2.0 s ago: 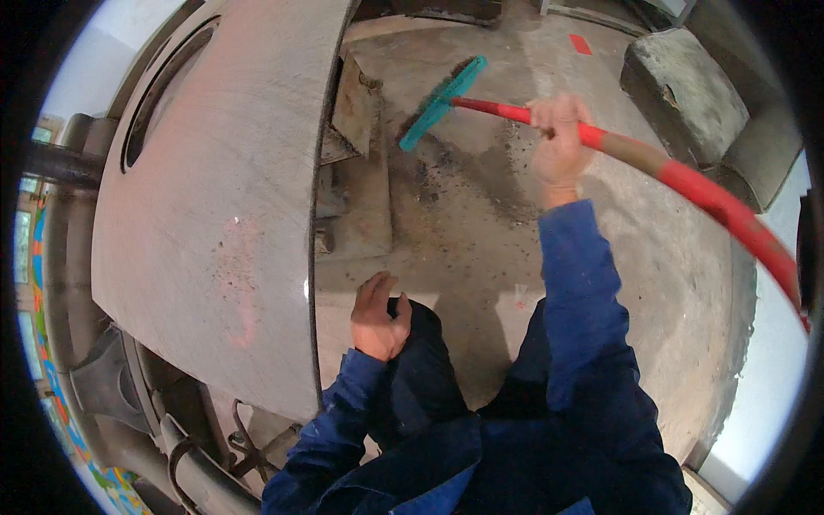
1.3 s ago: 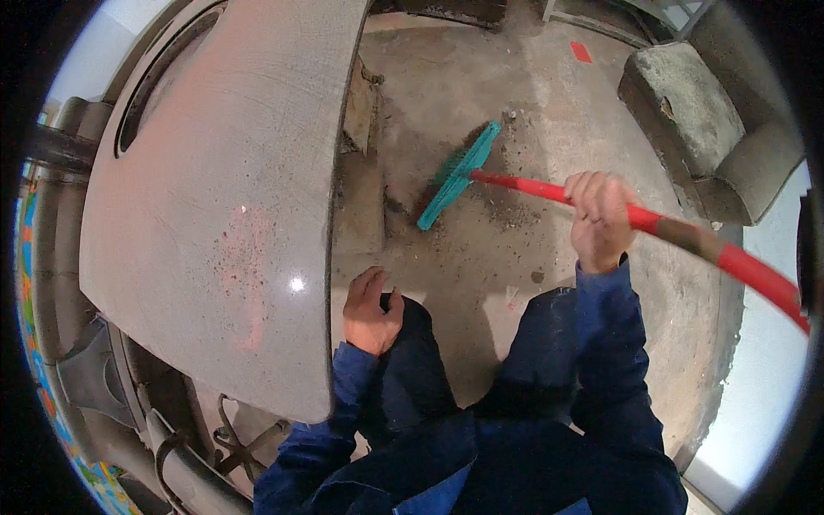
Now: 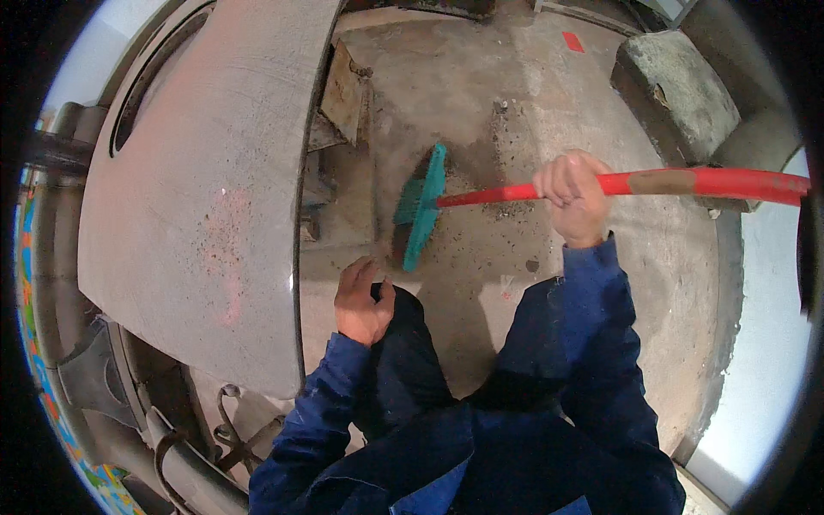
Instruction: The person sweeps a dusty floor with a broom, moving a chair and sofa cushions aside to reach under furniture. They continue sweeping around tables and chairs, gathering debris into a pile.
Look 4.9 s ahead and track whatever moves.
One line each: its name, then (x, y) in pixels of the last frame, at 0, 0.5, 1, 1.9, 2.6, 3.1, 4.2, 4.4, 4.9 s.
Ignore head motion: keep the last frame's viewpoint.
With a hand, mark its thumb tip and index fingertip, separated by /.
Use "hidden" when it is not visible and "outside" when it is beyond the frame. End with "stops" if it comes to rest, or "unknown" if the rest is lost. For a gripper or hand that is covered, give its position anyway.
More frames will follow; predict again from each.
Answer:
red-handled broom with teal head: (521, 192) (500, 219) (494, 237) (534, 249) (575, 210) (588, 217) (571, 285) (503, 283) (470, 278)
left hand: (386, 282)/(378, 265) (383, 284)/(376, 268) (382, 282)/(377, 266) (509, 244)/(495, 248) (550, 203)/(546, 197) (550, 212)/(548, 212) (541, 280)/(535, 276) (470, 287)/(466, 280) (296, 306)/(289, 301)
right hand: (575, 155)/(576, 191) (557, 177)/(558, 211) (564, 193)/(560, 223) (593, 220)/(593, 248) (670, 210)/(660, 235) (703, 214)/(694, 241) (746, 290)/(723, 306) (685, 229)/(671, 253) (405, 283)/(399, 289)

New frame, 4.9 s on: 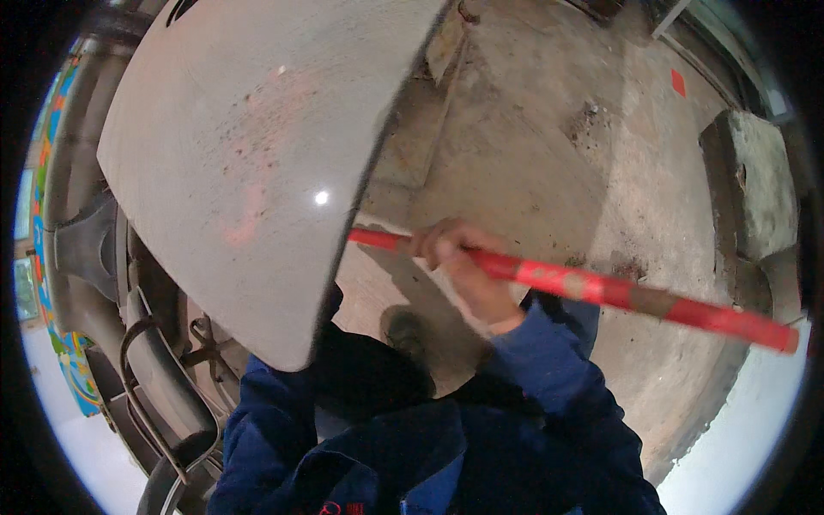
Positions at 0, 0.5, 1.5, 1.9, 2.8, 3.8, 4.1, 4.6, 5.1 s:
red-handled broom with teal head: (515, 269) (533, 303) (576, 306) (596, 304) outside hidden hidden hidden hidden
left hand: (317, 225)/(311, 217) (476, 284)/(477, 280) (511, 263)/(514, 251) (525, 266)/(530, 250) unknown
right hand: (447, 248)/(437, 252) (730, 354)/(693, 372) (745, 433)/(708, 443) (763, 382)/(730, 394) (589, 382)/(562, 361) (690, 492)/(680, 486) unknown

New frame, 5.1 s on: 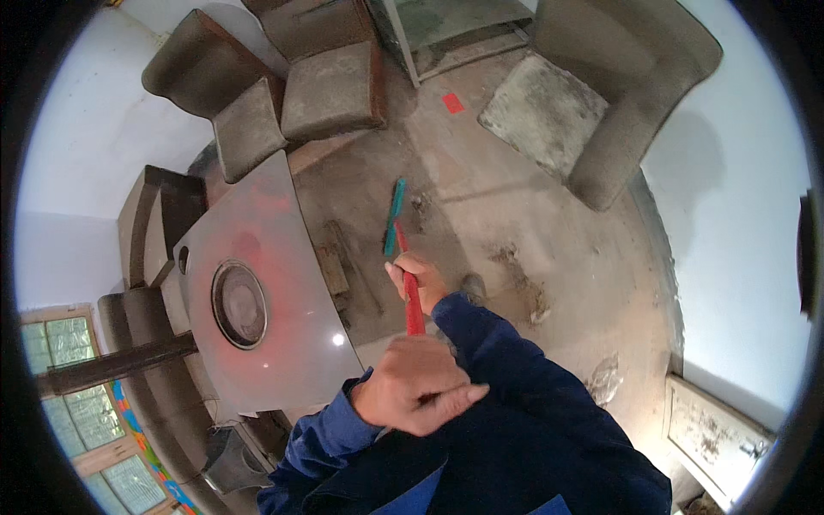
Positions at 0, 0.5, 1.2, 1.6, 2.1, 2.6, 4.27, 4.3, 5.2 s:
red-handled broom with teal head: (411, 290) (472, 245) (372, 206) (261, 166) (244, 153) (255, 199) (326, 252) (325, 252) hidden
left hand: (484, 390)/(463, 392) (528, 309)/(502, 321) (361, 254)/(350, 278) (225, 165)/(246, 188) (170, 186)/(190, 186) (173, 278)/(194, 258) (289, 340)/(333, 357) (286, 344)/(332, 361) (170, 281)/(171, 296)
right hand: (391, 269)/(403, 276) (453, 244)/(468, 250) (371, 219)/(386, 215) (392, 204)/(397, 195) (403, 148)/(409, 148) (348, 115)/(354, 116) (237, 154)/(241, 152) (235, 153)/(240, 151) (196, 106)/(198, 103)

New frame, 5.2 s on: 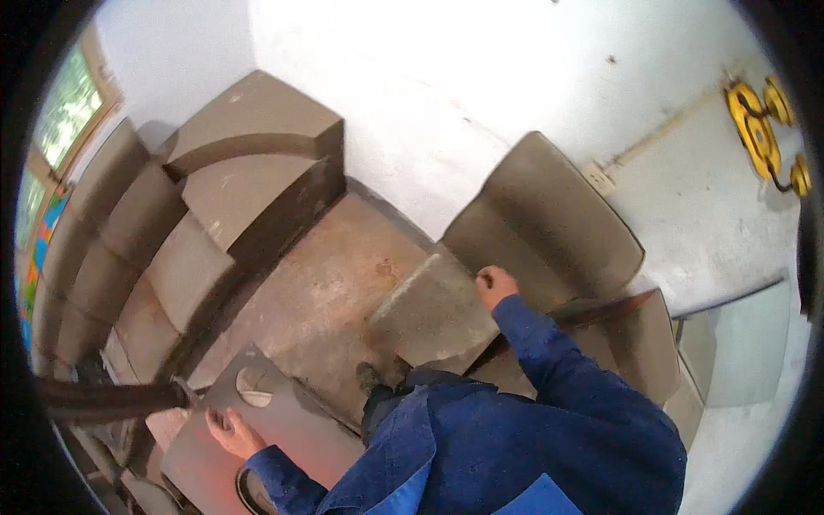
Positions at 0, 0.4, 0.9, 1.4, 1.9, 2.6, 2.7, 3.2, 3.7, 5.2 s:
brown armless sofa chair: (487, 257) (496, 268) (497, 269) (487, 289) (452, 267) (338, 229) (330, 223) (368, 193) (378, 177) (355, 172)
left hand: (226, 410)/(208, 409) (271, 339)/(252, 324) (309, 314)/(295, 297) (410, 210)/(414, 208) (340, 177)/(370, 171) (213, 166)/(194, 158) (216, 151)/(202, 142) (312, 79)/(312, 90) (324, 127)/(319, 135) (333, 311)/(331, 321)
right hand: (479, 279)/(482, 275) (637, 259)/(647, 263) (634, 258)/(628, 257) (628, 322)/(616, 306) (602, 315)/(586, 306) (457, 239)/(463, 240) (450, 244)/(455, 245) (458, 202)/(454, 198) (471, 164)/(447, 191) (402, 169)/(426, 165)

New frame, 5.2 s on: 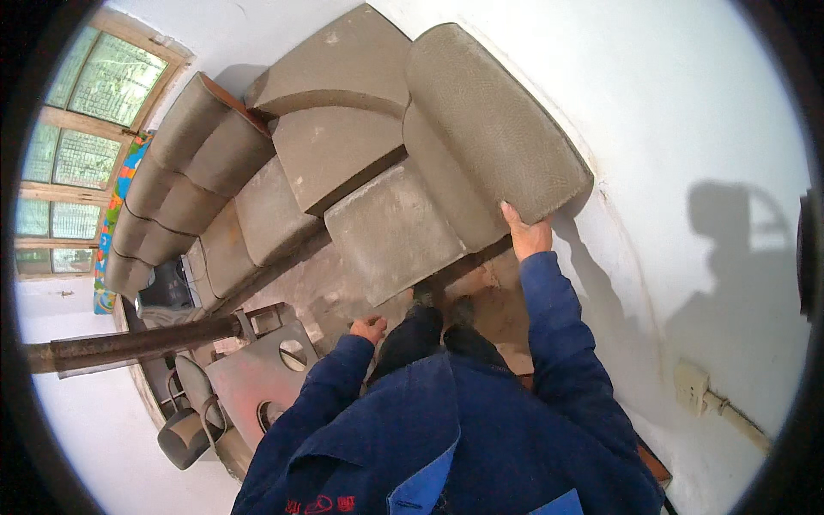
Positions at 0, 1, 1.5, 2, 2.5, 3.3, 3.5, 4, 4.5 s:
brown armless sofa chair: (451, 180) (530, 267) stops
brown armless sofa chair with torn backrest: (569, 462) (569, 462) (569, 462) (569, 462) (569, 462) (579, 470) (576, 485) (509, 488) (496, 495)
left hand: (384, 319)/(383, 321) (376, 307)/(372, 306) (435, 305)/(431, 300) (487, 363)/(481, 357) (632, 463)/(640, 453) (653, 497)/(665, 481) outside/(641, 507) outside outside
right hand: (502, 206)/(540, 200) (461, 393)/(468, 397) (457, 421)/(457, 422) (459, 450)/(454, 449) (441, 464)/(433, 460) (430, 470)/(424, 466) (454, 490)/(450, 487) outside outside

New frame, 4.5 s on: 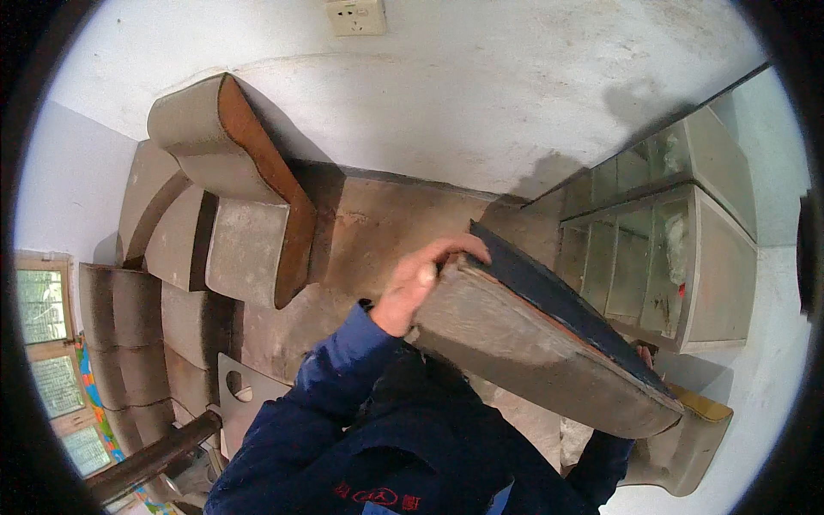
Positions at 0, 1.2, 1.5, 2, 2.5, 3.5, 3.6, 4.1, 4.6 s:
brown armless sofa chair with torn backrest: (534, 348) (335, 215) (332, 184) (347, 172) (346, 178) (363, 186) (355, 186) stops
left hand: (427, 266)/(483, 259) (164, 148)/(191, 136) (193, 135)/(206, 136) (234, 108)/(224, 118) (257, 131)/(248, 138) (373, 248)/(365, 252) (372, 253)/(367, 257) (369, 260)/(369, 266) (370, 263)/(368, 269)
right hand: (657, 378)/(646, 350) (468, 181)/(445, 172) (445, 142)/(425, 139) (448, 120)/(429, 117) (450, 124)/(431, 121) (441, 121)/(430, 123) (440, 122)/(429, 123) (436, 85)/(426, 88) (420, 85)/(423, 83)

